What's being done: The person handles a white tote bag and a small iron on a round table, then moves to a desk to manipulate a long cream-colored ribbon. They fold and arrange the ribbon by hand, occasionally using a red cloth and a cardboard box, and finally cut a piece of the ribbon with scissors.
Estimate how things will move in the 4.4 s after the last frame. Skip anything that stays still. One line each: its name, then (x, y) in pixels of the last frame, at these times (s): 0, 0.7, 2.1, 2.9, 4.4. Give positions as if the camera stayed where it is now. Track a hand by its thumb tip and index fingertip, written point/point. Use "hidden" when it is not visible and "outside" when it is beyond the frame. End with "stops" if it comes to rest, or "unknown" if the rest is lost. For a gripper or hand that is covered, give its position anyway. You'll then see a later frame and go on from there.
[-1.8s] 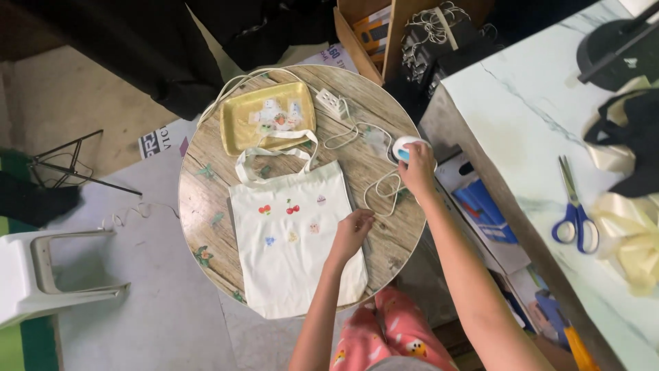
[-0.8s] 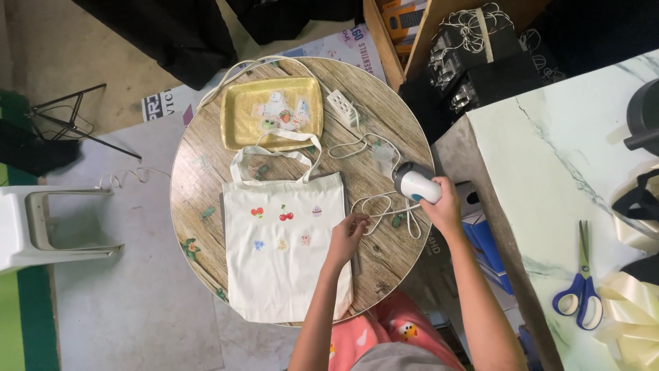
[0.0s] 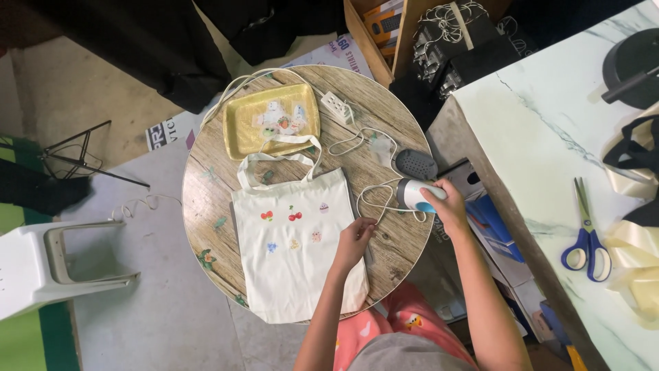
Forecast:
small white and blue iron: (418, 196) (422, 196) (425, 198) (426, 197) (410, 172)
right hand: (422, 190)/(428, 189) (423, 191)/(432, 189) (426, 192)/(433, 189) (427, 191)/(435, 191) (422, 147)/(418, 159)

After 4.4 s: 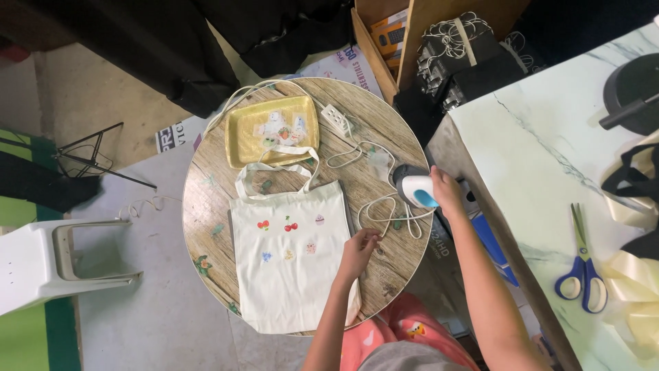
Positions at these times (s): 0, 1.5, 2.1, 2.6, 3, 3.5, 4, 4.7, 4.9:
small white and blue iron: (418, 191) (409, 174) (419, 188) stops
left hand: (375, 237)/(378, 233) (381, 235)/(382, 231) (402, 256)/(408, 253) (490, 356)/(497, 356) outside outside outside outside outside
right hand: (433, 167)/(428, 178) (403, 168)/(412, 162) (438, 260)/(454, 245) outside outside outside outside outside outside

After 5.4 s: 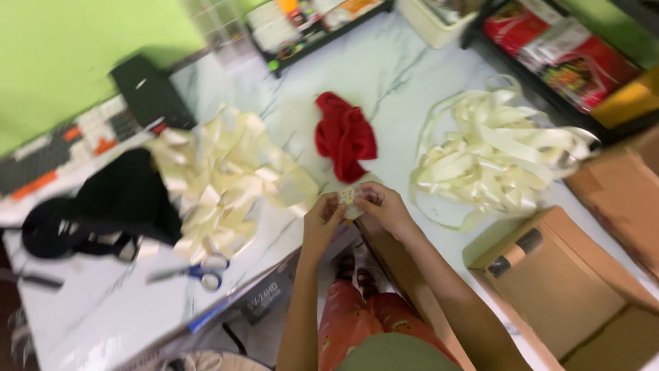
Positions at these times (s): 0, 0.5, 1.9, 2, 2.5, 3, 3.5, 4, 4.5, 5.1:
red cloth: (345, 136) (345, 136) (345, 136) (345, 136) (345, 136) (345, 136) (345, 136) (345, 136) (345, 136) (342, 162)
small translucent sticker: (349, 199) outside outside outside outside outside outside hidden hidden hidden
left hand: (343, 205)/(342, 195) (238, 338)/(227, 332) outside outside outside outside outside outside (257, 314)/(249, 302) (364, 227)/(361, 217)
right hand: (358, 201)/(355, 192) (239, 321)/(246, 319) outside outside outside outside outside outside (299, 254)/(291, 228) (343, 196)/(346, 149)

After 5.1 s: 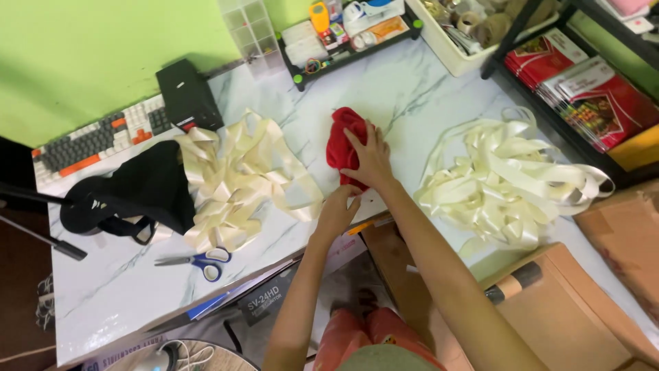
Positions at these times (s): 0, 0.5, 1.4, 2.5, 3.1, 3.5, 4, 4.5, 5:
red cloth: (348, 147) (410, 114) (408, 150) (421, 152) stops
small shallow cardboard box: (551, 314) (551, 314) (551, 314) (597, 329) (657, 361) outside outside outside outside
long pale cream ribbon: (505, 183) (505, 183) (505, 183) (491, 178) (527, 194) (551, 204) stops
left hand: (359, 199)/(357, 190) (354, 165)/(360, 163) (413, 155)/(420, 145) (455, 182)/(470, 149) (513, 236)/(531, 198) (561, 300)/(558, 267) (538, 296)/(545, 282) (536, 270)/(546, 254) outside
right hand: (344, 171)/(349, 126) (409, 129)/(424, 99) (415, 181)/(444, 146) (468, 270)/(526, 243) (561, 349)/(555, 327) (569, 356)/(572, 335) outside outside outside

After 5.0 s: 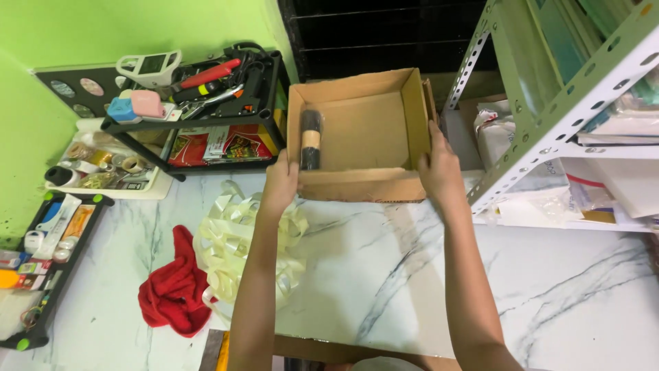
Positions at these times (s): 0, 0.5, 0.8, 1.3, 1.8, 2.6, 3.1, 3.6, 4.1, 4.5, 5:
long pale cream ribbon: (242, 242) (242, 242) (242, 242) (255, 242) (272, 252) (329, 255) (315, 258) (311, 263) (306, 234) (289, 228) (203, 241)
left hand: (294, 161)/(295, 154) (316, 141)/(311, 142) (319, 138)/(309, 136) (266, 223)/(251, 202) (261, 284)/(254, 272) (326, 244)/(321, 234) (280, 226)/(273, 223) (307, 201)/(306, 205) (212, 183)/(205, 166) (332, 265)/(315, 242) (135, 265)/(143, 252)
right hand: (426, 154)/(435, 121) (414, 141)/(411, 136) (408, 141)/(409, 129) (298, 250)/(274, 216) (317, 244)/(295, 235) (319, 261)/(314, 224) (463, 179)/(462, 172) (310, 223)/(314, 200) (360, 175)/(357, 161) (286, 178)/(280, 170) (248, 186)/(249, 175)

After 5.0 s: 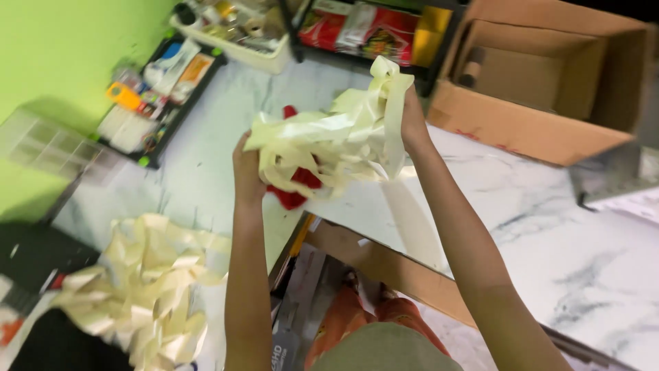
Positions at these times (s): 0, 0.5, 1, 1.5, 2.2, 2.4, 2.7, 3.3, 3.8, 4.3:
long pale cream ribbon: (335, 134) (167, 141) (168, 209) (169, 214) (153, 221) (151, 234) (160, 241) (158, 230) (158, 225) (180, 249)
left hand: (258, 138)/(265, 128) (95, 194)/(93, 183) (135, 220)/(117, 197) (59, 271)/(53, 258) (71, 222)/(76, 223) (27, 240)/(34, 233) (118, 204)/(111, 196) (66, 227)/(68, 218) (58, 221)/(65, 223) (199, 205)/(184, 178)
right hand: (385, 91)/(387, 80) (180, 83)/(184, 73) (140, 217)/(114, 193) (276, 63)/(266, 63) (227, 43)/(218, 61) (296, 27)/(294, 27) (160, 225)/(118, 153) (250, 119)/(224, 71) (238, 32)/(228, 39) (139, 122)/(116, 129)

